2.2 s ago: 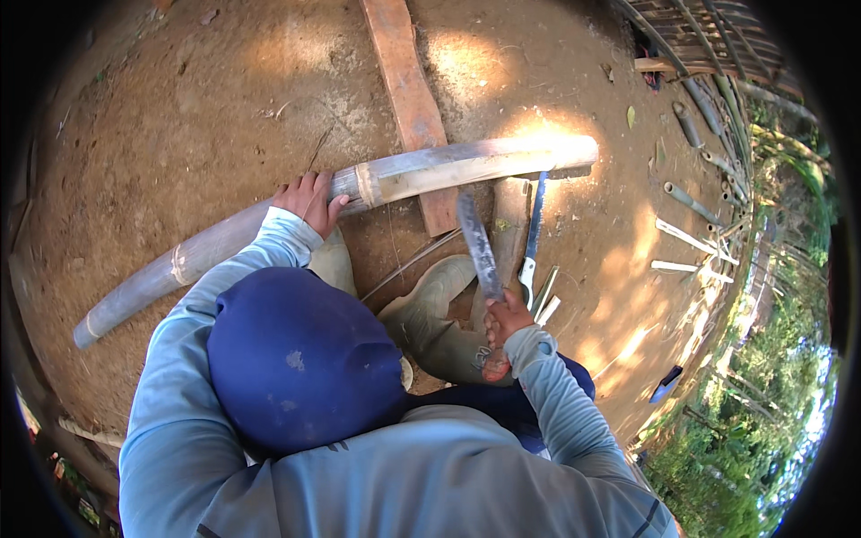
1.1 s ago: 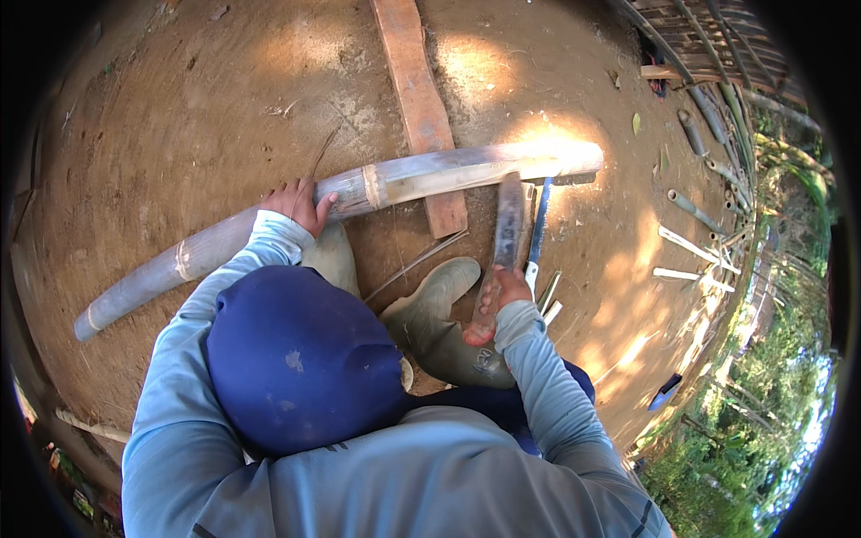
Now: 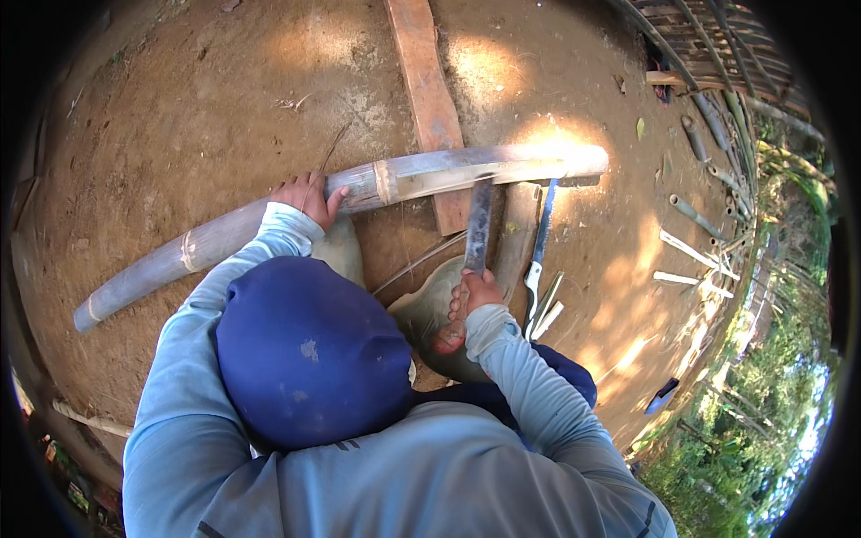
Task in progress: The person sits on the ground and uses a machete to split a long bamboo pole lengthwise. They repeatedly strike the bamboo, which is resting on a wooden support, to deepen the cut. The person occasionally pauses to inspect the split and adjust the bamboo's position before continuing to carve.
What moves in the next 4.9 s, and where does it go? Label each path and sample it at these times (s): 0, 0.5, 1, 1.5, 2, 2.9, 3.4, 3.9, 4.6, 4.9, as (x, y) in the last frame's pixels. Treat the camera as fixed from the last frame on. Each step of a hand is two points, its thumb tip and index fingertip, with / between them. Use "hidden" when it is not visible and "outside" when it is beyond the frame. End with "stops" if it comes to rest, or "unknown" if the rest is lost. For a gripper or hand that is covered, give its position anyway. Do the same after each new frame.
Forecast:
machete: (476, 252) (461, 254) (497, 228) (504, 230) (472, 238) (477, 236) (436, 248) (481, 238) (504, 245) (503, 238)
left hand: (341, 191)/(316, 182) (340, 190)/(315, 180) (349, 192)/(311, 174) (345, 186)/(311, 178) (345, 185)/(312, 178) (348, 179)/(314, 177) (348, 179)/(312, 179) (349, 192)/(313, 180) (351, 211)/(319, 181) (350, 211)/(318, 181)
right hand: (452, 278)/(454, 278) (448, 274)/(446, 274) (489, 244)/(488, 248) (491, 254)/(491, 254) (468, 264)/(469, 266) (466, 259)/(465, 260) (436, 275)/(438, 278) (471, 259)/(471, 263) (487, 270)/(486, 273) (486, 263)/(485, 265)

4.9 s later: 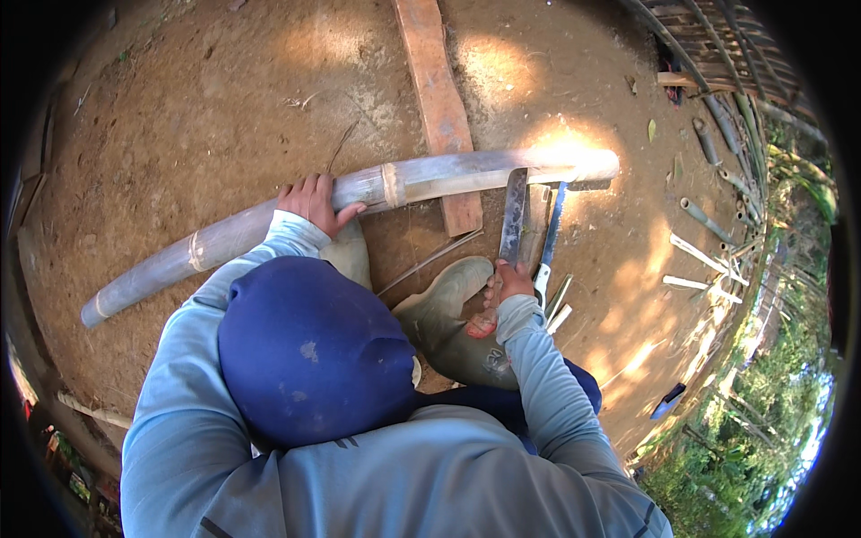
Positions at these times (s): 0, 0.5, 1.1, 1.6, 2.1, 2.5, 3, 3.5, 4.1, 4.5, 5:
machete: (511, 239) (504, 244) (489, 250) (497, 244) (483, 250) (439, 257) (447, 258) (451, 265) (433, 269) (438, 267) (440, 264)
right hand: (493, 264)/(492, 266) (488, 266)/(488, 269) (469, 278)/(471, 281) (473, 269)/(474, 273) (473, 266)/(471, 269) (446, 281)/(448, 283) (456, 282)/(453, 282) (454, 312)/(456, 296) (445, 335)/(459, 291) (453, 331)/(462, 289) (458, 313)/(460, 274)

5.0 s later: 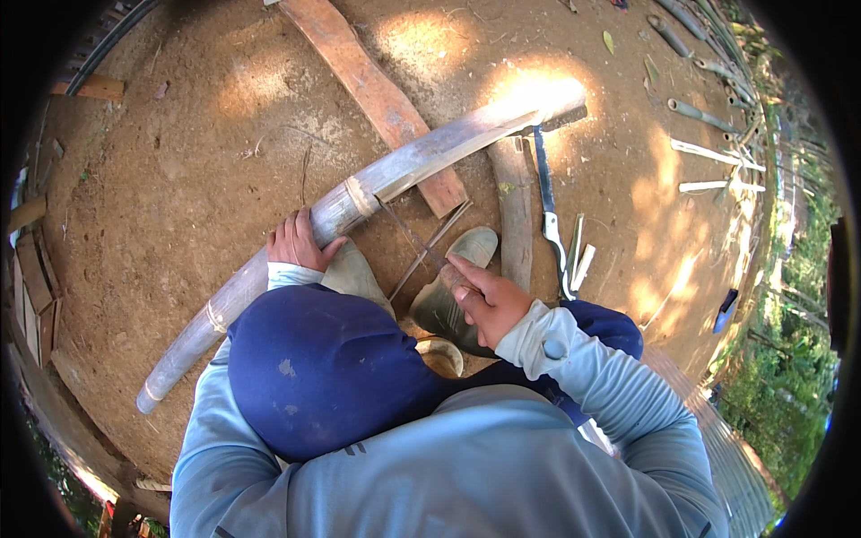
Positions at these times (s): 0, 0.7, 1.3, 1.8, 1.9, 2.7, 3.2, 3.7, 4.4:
long bamboo pole: (334, 213) (333, 212) (328, 203) (325, 195) (326, 195) (332, 200) stops
machete: (426, 252) (422, 235) (500, 251) (517, 237) (500, 225) (469, 218) (458, 221) (448, 226) (468, 214)
left hand: (341, 240)/(302, 207) (341, 240)/(301, 207) (332, 237)/(294, 201) (328, 224)/(300, 193) (328, 227)/(300, 196) (335, 230)/(300, 198) stops
right hand: (459, 293)/(451, 253) (447, 268)/(443, 232) (517, 319)/(525, 283) (515, 285)/(513, 273) (509, 262)/(507, 250) (479, 247)/(484, 214) (476, 249)/(480, 215) (460, 257)/(463, 223) (468, 239)/(481, 210)

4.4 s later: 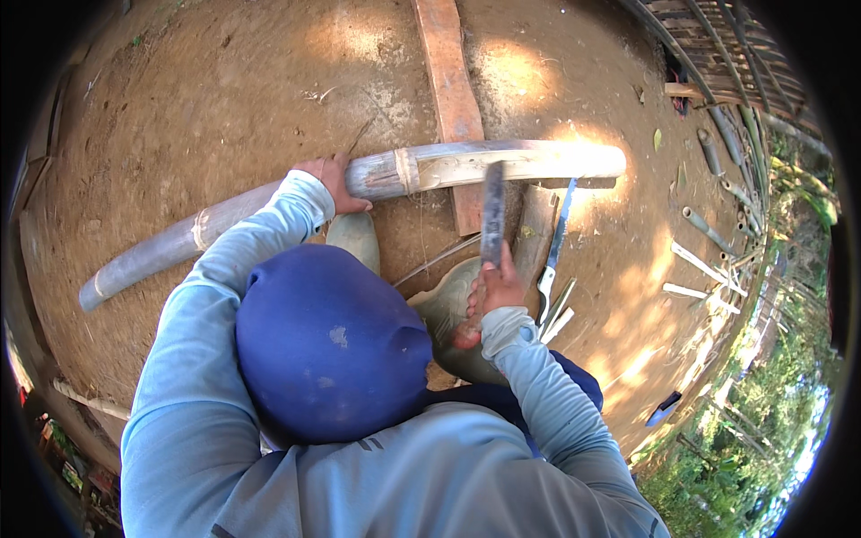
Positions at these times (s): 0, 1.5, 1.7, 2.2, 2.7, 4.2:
machete: (491, 242) (504, 235) (486, 235) (496, 231) (470, 238) (465, 240)
right hand: (484, 264)/(502, 242) (503, 257)/(513, 234) (494, 265)/(505, 237) (500, 261)/(511, 235) (476, 274)/(485, 243) (475, 273)/(488, 242)

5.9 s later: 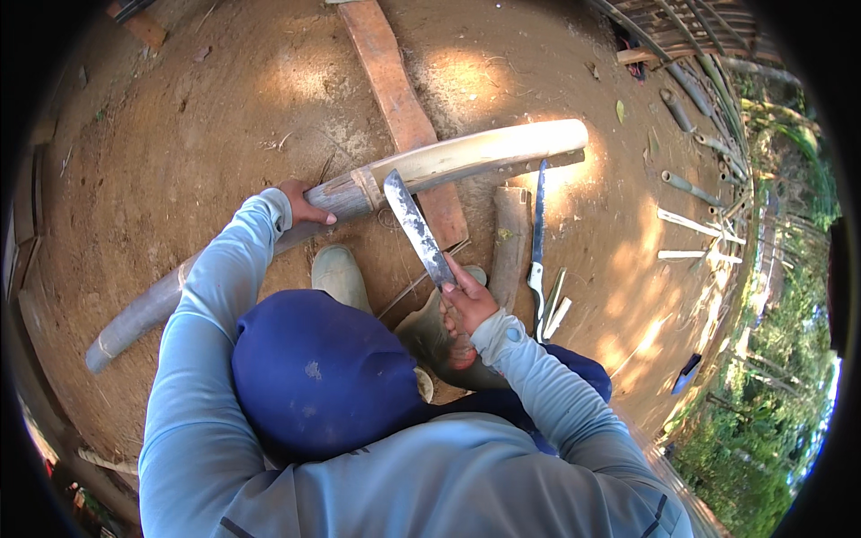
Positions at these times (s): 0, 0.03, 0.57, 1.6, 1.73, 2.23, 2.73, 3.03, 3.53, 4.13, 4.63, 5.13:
long bamboo pole: (339, 198) (338, 197) (336, 212) (354, 186) (355, 184) (356, 176) (336, 210) (340, 215) (342, 222) stops
machete: (430, 254) (431, 253) (535, 292) (511, 291) (511, 292) (518, 301) (546, 235) (486, 244) (510, 237) (480, 240) (527, 233) (526, 230)
left hand: (330, 223)/(312, 202) (330, 222)/(312, 202) (335, 244)/(310, 196) (373, 215)/(383, 184) (373, 211)/(379, 182) (372, 202)/(379, 180) (335, 240)/(324, 182) (334, 243)/(324, 193) (336, 247)/(328, 201) stops
right hand: (444, 287)/(446, 256) (445, 288)/(449, 256) (529, 307)/(539, 294) (496, 313)/(513, 294) (495, 315)/(512, 295) (505, 328)/(510, 310) (531, 277)/(543, 259) (502, 282)/(512, 267) (525, 272)/(526, 265) (523, 270)/(519, 261) (542, 263)/(542, 259) (550, 267)/(549, 261)

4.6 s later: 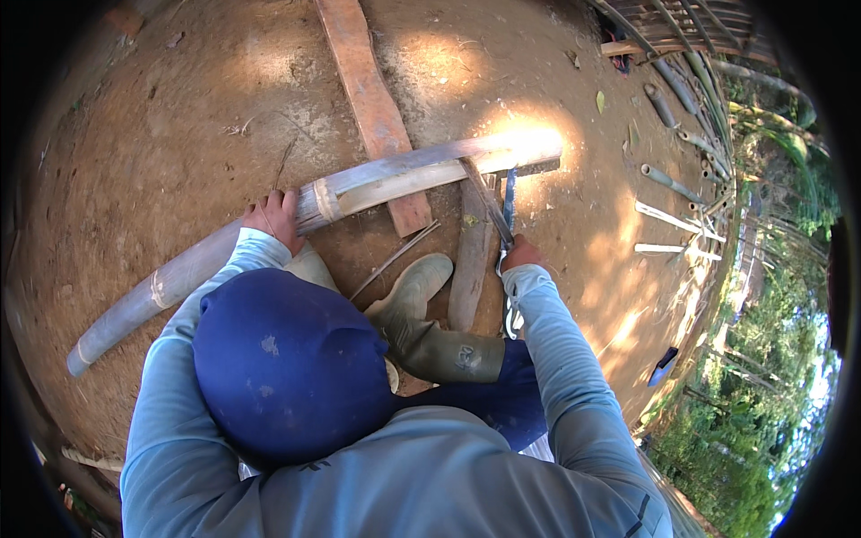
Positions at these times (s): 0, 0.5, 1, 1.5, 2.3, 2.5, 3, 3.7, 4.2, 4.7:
machete: (496, 219) (495, 217) (495, 222) (508, 222) (520, 217) (518, 220) (526, 211) (428, 229) (455, 220) (444, 226)
right hand: (511, 251)/(512, 247) (519, 255)/(519, 249) (534, 256)/(533, 247) (545, 253)/(547, 246) (513, 258)/(529, 244) (503, 253)/(515, 252) (532, 255)/(547, 244) (464, 268)/(469, 258) (479, 262)/(482, 256) (485, 258)/(486, 252)

